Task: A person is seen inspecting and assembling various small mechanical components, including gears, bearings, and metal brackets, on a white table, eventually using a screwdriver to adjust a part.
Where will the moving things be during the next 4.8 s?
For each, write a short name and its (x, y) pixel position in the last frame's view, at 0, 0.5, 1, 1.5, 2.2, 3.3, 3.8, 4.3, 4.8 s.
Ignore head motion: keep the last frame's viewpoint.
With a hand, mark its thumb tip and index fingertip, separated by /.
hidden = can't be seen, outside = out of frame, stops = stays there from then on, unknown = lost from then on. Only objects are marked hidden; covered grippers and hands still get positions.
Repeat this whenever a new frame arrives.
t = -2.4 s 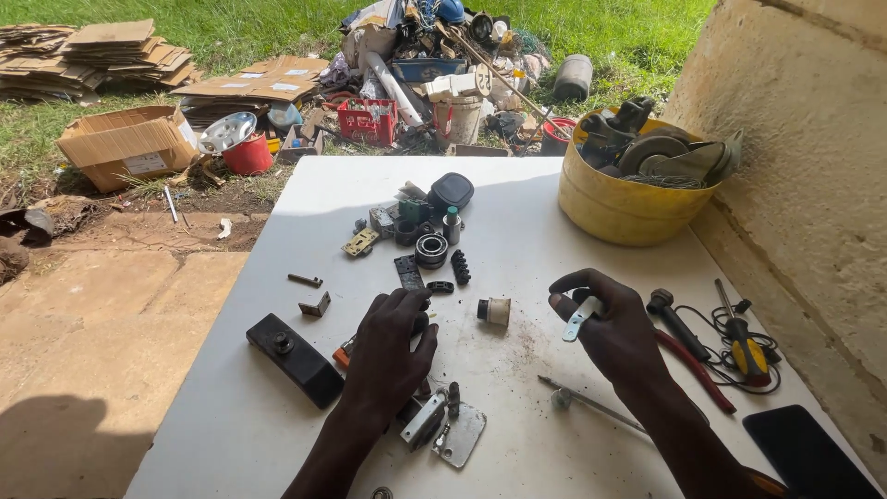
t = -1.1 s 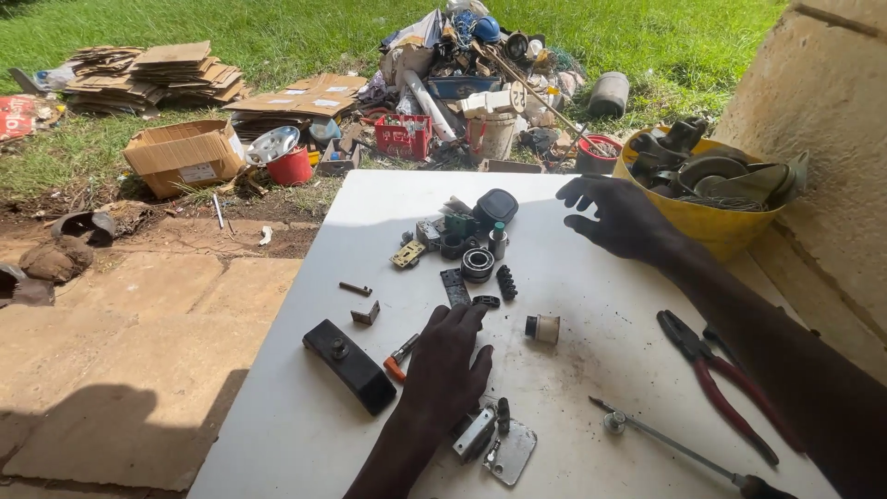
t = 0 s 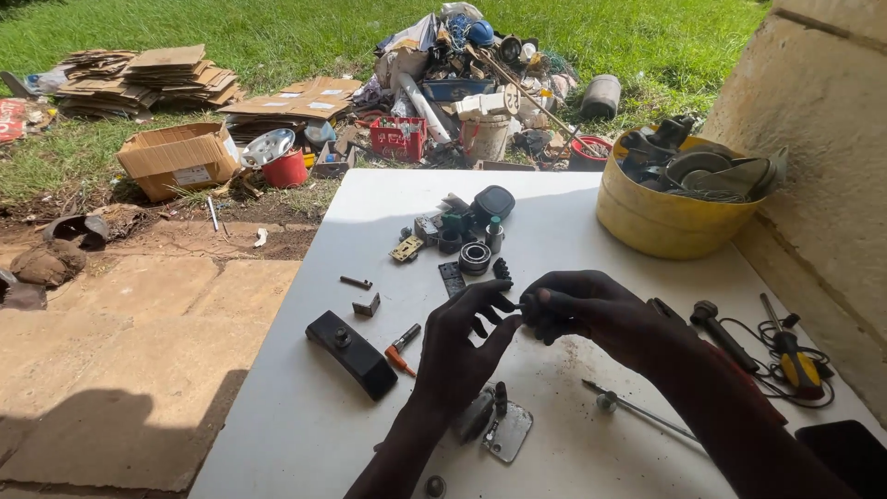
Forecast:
small dark round metal component: (529, 305) (551, 328) (547, 332) (548, 336) (559, 318) (549, 319) (495, 307) (506, 305) (496, 305)
long screwdriver with black and orange handle: (679, 431) (679, 431) (679, 431) (679, 431) (679, 431) (679, 431) (730, 453) (629, 447) (584, 433)
left hand: (518, 320)/(511, 286) (542, 332)/(548, 332) (538, 335)/(547, 334) (545, 337)/(552, 346) (550, 338)/(547, 326) (543, 336)/(558, 303) (494, 307)/(515, 298) (508, 311)/(522, 296) (494, 310)/(514, 295)
right hand: (539, 298)/(529, 316) (556, 342)/(542, 326) (550, 348)/(548, 333) (550, 351)/(548, 332) (572, 327)/(546, 310) (564, 340)/(560, 305) (732, 487)/(720, 457) (647, 458)/(612, 452) (596, 469)/(574, 419)

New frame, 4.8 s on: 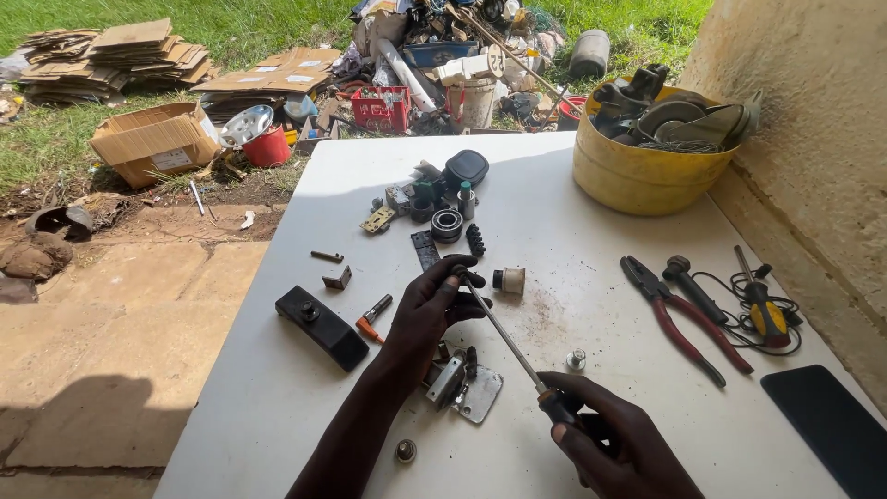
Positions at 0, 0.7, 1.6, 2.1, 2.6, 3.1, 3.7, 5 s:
small dark round metal component: (459, 273) (466, 276) (460, 274) (459, 272) (459, 273) (456, 268) (438, 262) (426, 260)
long screwdriver with black and orange handle: (545, 394) (546, 377) (547, 366) (547, 365) (549, 362) (551, 352) (543, 326) (536, 280)
left hand: (457, 278)/(478, 262) (465, 281)/(480, 264) (457, 278)/(474, 263) (454, 277)/(471, 266) (456, 276)/(473, 261) (450, 273)/(466, 261) (434, 266)/(449, 253) (423, 268)/(435, 249)
right hand: (558, 427)/(540, 381) (554, 393)/(556, 429) (572, 385)/(536, 389) (563, 386)/(532, 376) (576, 375)/(581, 419) (563, 391)/(567, 353) (564, 371)/(570, 340) (595, 297)/(586, 280)

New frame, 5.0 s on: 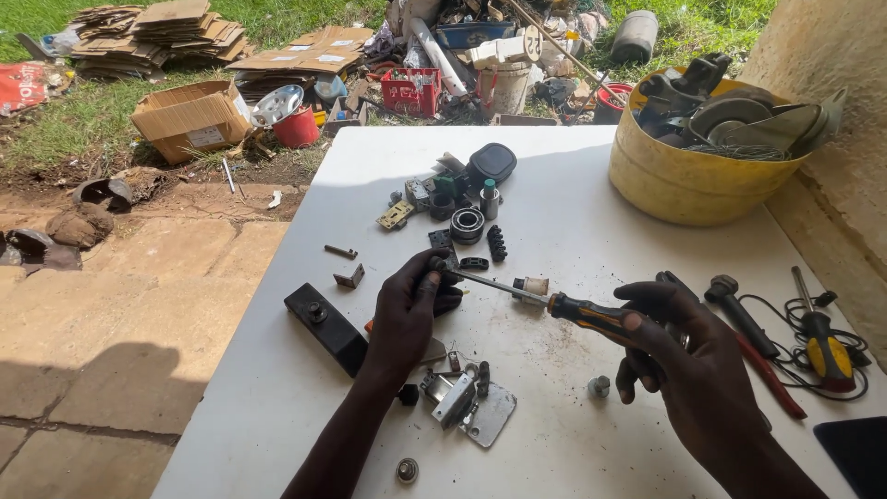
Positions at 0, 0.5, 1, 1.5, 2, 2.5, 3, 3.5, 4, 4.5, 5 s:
right hand: (625, 324)/(615, 302) (628, 317)/(634, 299) (648, 308)/(625, 294) (608, 337)/(613, 302) (619, 334)/(643, 307) (629, 327)/(628, 312) (634, 318)/(634, 303) (653, 309)/(627, 303) (645, 312)/(618, 312) (629, 324)/(622, 282) (626, 331)/(633, 283)

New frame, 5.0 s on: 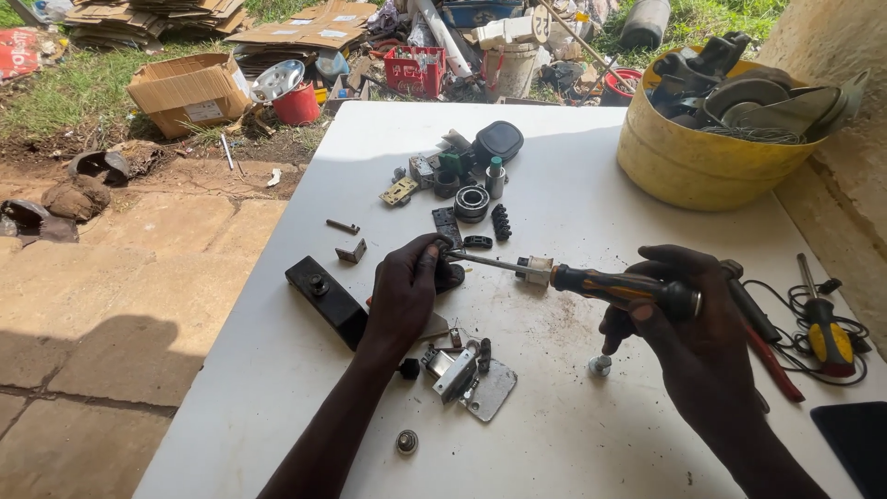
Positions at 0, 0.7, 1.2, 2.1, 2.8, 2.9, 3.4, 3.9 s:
right hand: (635, 311)/(644, 264) (645, 294)/(653, 289) (639, 301)/(639, 274) (653, 287)/(639, 281) (635, 301)/(651, 271) (635, 298)/(654, 271) (632, 300)/(650, 276) (638, 293)/(642, 271)

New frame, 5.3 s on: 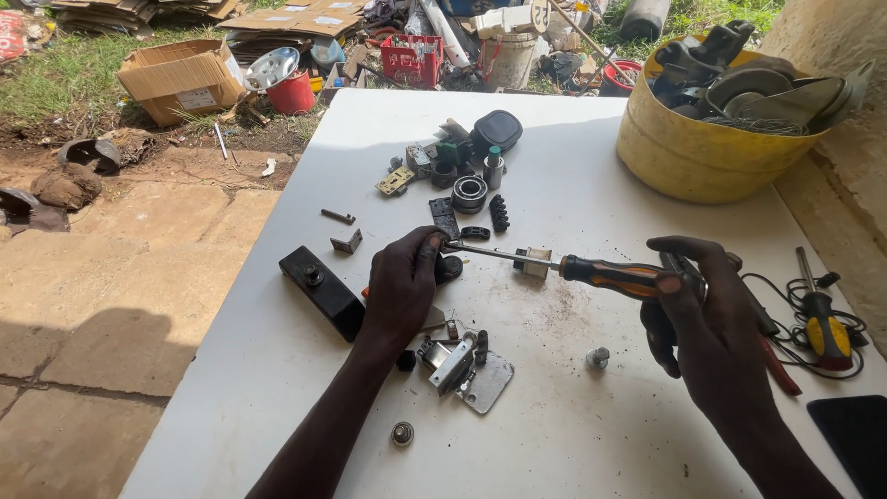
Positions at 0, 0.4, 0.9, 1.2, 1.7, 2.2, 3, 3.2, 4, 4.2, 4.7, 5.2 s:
long screwdriver with black and orange handle: (568, 268) (562, 271) (585, 252) (583, 257) (586, 259) (588, 258) (587, 260) (586, 259) (565, 270) (564, 266) (568, 270) (574, 263)
left hand: (434, 237)/(448, 240) (443, 236)/(457, 230) (426, 232)/(452, 231) (425, 228)/(448, 216) (427, 232)/(448, 216) (435, 236)/(454, 221) (446, 242)/(458, 224) (447, 241)/(457, 222) (430, 236)/(451, 230) (430, 238)/(450, 230) (437, 242)/(452, 235) (436, 243)/(454, 240)
right hand: (664, 276)/(650, 256) (620, 304)/(633, 266) (680, 282)/(685, 256) (678, 278)/(680, 259) (687, 268)/(677, 265) (683, 265)/(673, 266) (682, 266)/(666, 270) (683, 265)/(668, 266) (661, 274)/(645, 260) (637, 297)/(648, 270) (654, 282)/(655, 263) (655, 281)/(653, 268)

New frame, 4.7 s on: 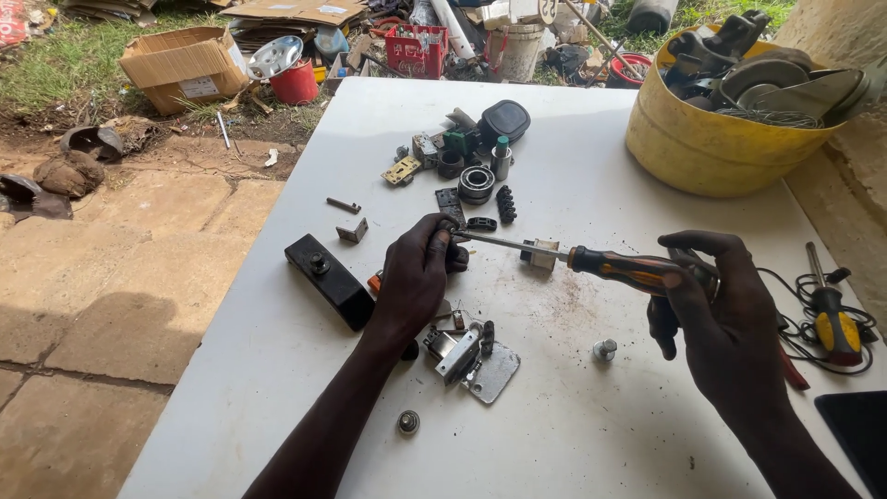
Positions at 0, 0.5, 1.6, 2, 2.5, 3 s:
small dark round metal component: (448, 229) (449, 229) (452, 229) (469, 224) (454, 228) (455, 226)
long screwdriver with black and orange handle: (578, 259) (584, 253) (588, 255) (577, 263) (599, 247) (592, 250)
left hand: (444, 231)/(459, 225) (444, 233)/(462, 229) (447, 234)/(463, 236) (467, 233)/(481, 235) (442, 229)/(459, 215) (444, 230)/(461, 214)
right hand: (666, 272)/(668, 253) (667, 271)/(665, 258) (651, 288)/(664, 246) (650, 284)/(671, 261) (694, 258)/(698, 252) (686, 258)/(675, 252)

